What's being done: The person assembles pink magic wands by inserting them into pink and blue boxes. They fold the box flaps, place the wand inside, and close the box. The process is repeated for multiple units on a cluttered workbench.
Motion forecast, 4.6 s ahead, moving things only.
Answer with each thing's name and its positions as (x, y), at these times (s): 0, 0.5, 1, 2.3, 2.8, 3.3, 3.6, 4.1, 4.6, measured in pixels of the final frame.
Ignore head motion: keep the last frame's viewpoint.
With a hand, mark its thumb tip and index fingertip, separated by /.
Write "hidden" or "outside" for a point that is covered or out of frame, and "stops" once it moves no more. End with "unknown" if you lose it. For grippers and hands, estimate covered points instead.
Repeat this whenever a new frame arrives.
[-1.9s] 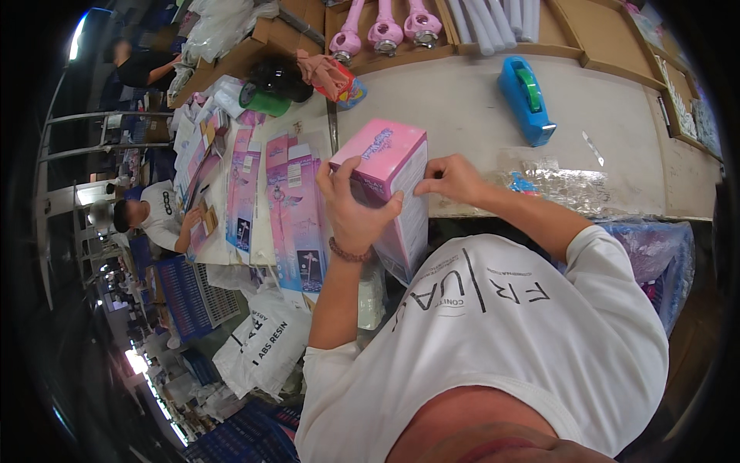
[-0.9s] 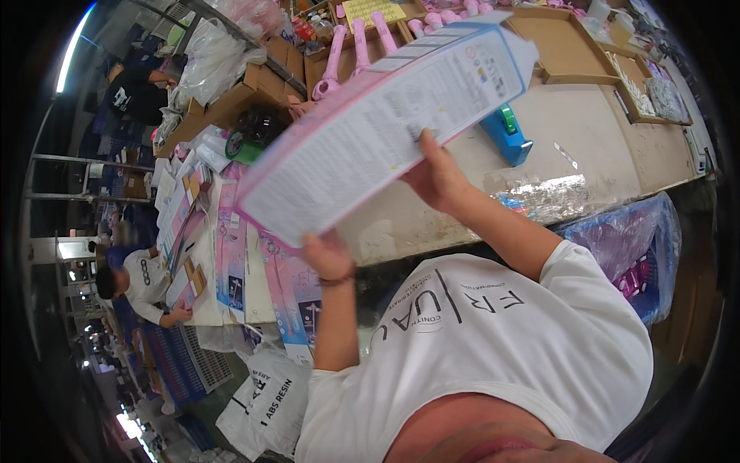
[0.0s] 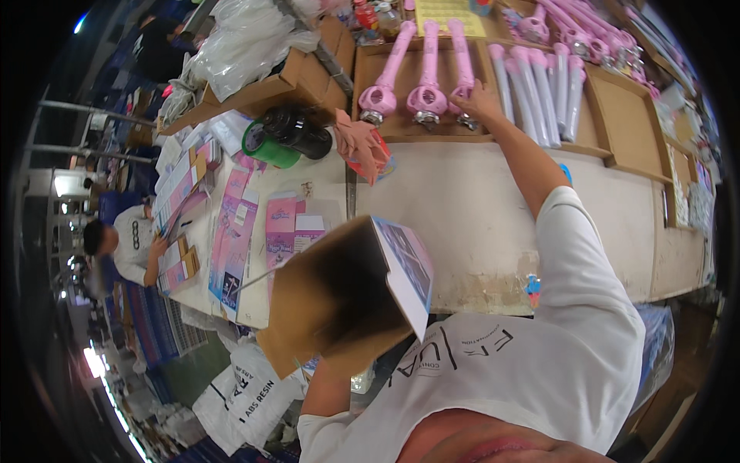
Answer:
pink and blue assembled box: (353, 289) (354, 288) (347, 289) (389, 335) (385, 337) (428, 333) (420, 338) (425, 363) (457, 377)
pink magic wand: (464, 72) (467, 78) (521, 94) hidden hidden outside (381, 433) hidden hidden
left hand: (378, 313)/(344, 270) (375, 315)/(322, 261) (344, 353)/(257, 240) (394, 353)/(319, 282) (410, 347)/(327, 268) (430, 345)/(359, 288) (427, 356)/(363, 301) (439, 377)/(405, 357) (437, 397)/(413, 366)
right hand: (450, 98)/(477, 80) (457, 87)/(470, 85) (533, 39)/(528, 44) unknown

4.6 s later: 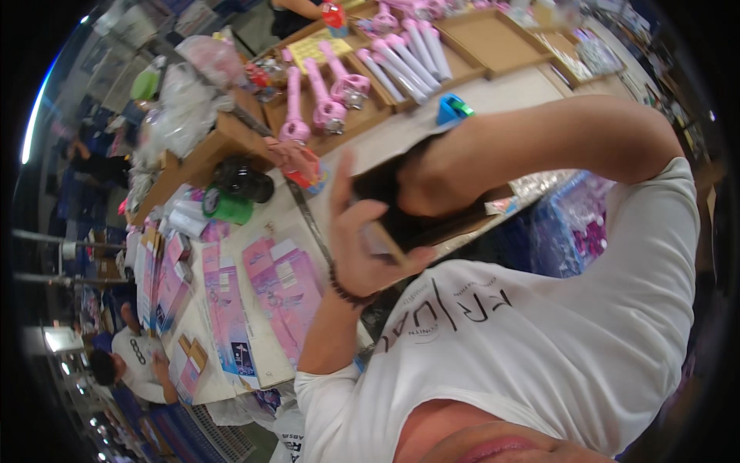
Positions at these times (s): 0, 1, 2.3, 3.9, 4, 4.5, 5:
pink and blue assembled box: (422, 203) (477, 138) (493, 123) (487, 145) (490, 133) (497, 121) (497, 137)
pink magic wand: hidden (488, 133) (503, 125) (501, 152) (502, 141) (505, 129) (500, 141)
magenta bottle with white cap: hidden hidden (597, 245) (491, 170) (490, 155) (494, 141) hidden
left hand: (432, 251)/(376, 204) (505, 168)/(444, 126) (507, 154)/(470, 105) (502, 184)/(451, 135) (498, 162)/(468, 127) (505, 148)/(478, 113) (506, 168)/(487, 116)
right hand: (436, 212)/(429, 201) (557, 129)/(551, 130) (592, 242)/(593, 239) (595, 184)/(594, 178) (585, 231)/(586, 227) (548, 247)/(550, 246) (618, 152)/(610, 121)

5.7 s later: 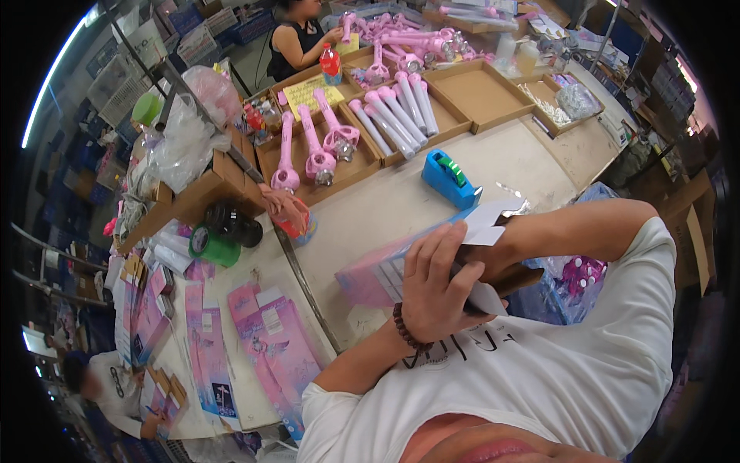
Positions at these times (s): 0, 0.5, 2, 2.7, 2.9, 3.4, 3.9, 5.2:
pink and blue assembled box: (434, 264) (418, 269) (369, 277) (394, 281) (410, 266) (407, 256) (366, 274) (495, 108)
pink magic wand: (450, 230) (411, 258) (381, 263) (388, 274) (407, 264) (393, 269) (378, 273) hidden
magenta bottle with white cap: hidden hidden (352, 288) (359, 296) (374, 282) (361, 286) (347, 290) hidden
white tube with pink cap: hidden hidden (489, 119) (462, 201) (450, 216) (404, 232) (362, 246) hidden
left hand: (500, 302)/(479, 261) (427, 331)/(386, 282) (376, 336)/(323, 288) (399, 337)/(325, 262) (413, 324)/(348, 243) (418, 308)/(356, 227) (379, 339)/(298, 260) (546, 178)/(512, 92)
right hand: (464, 288)/(449, 270) (506, 211)/(464, 187) (522, 37)/(499, 21) (601, 156)/(525, 63) (541, 220)/(495, 164) (415, 250)/(411, 246) (458, 211)/(427, 190) (529, 143)/(540, 77)

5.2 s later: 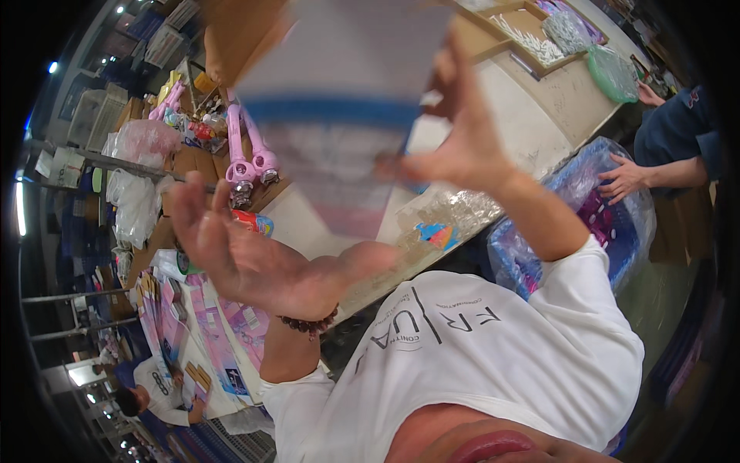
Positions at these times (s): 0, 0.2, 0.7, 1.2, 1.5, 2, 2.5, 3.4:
pink and blue assembled box: (341, 116) (459, 43) (480, 28) (481, 35) (470, 40) stops
flat pink and blue box: (214, 336) (214, 336) (214, 336) (214, 336) (214, 336) (214, 336) (214, 335) (203, 347)
left hand: (382, 251)/(203, 216) (344, 224)/(261, 208) (316, 281)/(281, 275) (273, 343)/(255, 347) (242, 362)/(236, 366) (228, 349)/(219, 350) (230, 352)/(213, 352) (235, 378)/(227, 372)
right hand: (380, 173)/(425, 27) (489, 20)/outside (483, 9)/outside (484, 21)/(514, 7) (380, 219)/(370, 198) (344, 282)/(320, 242) stops

